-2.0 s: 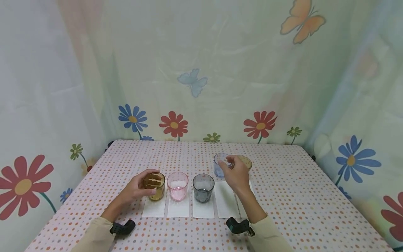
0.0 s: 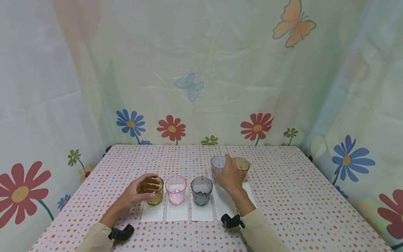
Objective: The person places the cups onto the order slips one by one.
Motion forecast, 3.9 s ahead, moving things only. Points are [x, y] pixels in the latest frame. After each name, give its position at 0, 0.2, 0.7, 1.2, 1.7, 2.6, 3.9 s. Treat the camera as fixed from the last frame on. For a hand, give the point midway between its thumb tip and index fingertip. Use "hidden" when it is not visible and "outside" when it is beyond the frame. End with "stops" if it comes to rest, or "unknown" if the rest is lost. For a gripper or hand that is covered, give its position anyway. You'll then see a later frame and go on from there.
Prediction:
blue glass cup: [219, 166] [218, 166] [218, 166] [217, 167] [217, 165] [223, 164] [226, 182]
right hand: [228, 160] [228, 161] [228, 161] [226, 162] [226, 159] [232, 159] [234, 176]

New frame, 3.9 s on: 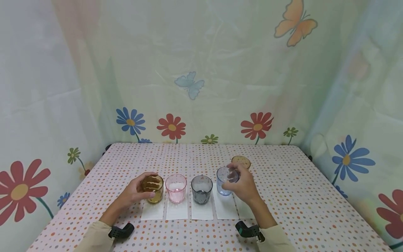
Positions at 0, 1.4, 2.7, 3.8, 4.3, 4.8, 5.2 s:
blue glass cup: [226, 181] [224, 189] stops
right hand: [234, 175] [232, 185] [231, 186] [232, 163] [241, 152] stops

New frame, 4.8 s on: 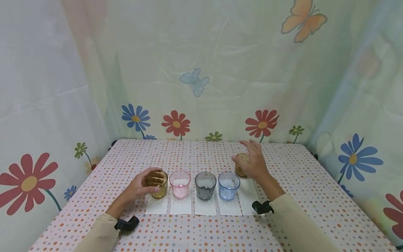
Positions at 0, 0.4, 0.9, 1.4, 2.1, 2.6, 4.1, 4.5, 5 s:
amber glass cup: [242, 165] [242, 165] [242, 165] [243, 165] [243, 165] [244, 165] [248, 163] [249, 168] [249, 173]
right hand: [245, 149] [247, 149] [250, 150] [247, 155] [247, 158] [248, 158] [253, 156] [253, 162] [253, 168]

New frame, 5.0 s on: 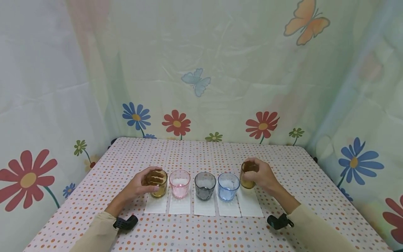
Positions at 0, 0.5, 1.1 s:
amber glass cup: [249, 174] [249, 180] [249, 185]
right hand: [252, 170] [251, 176] [251, 181]

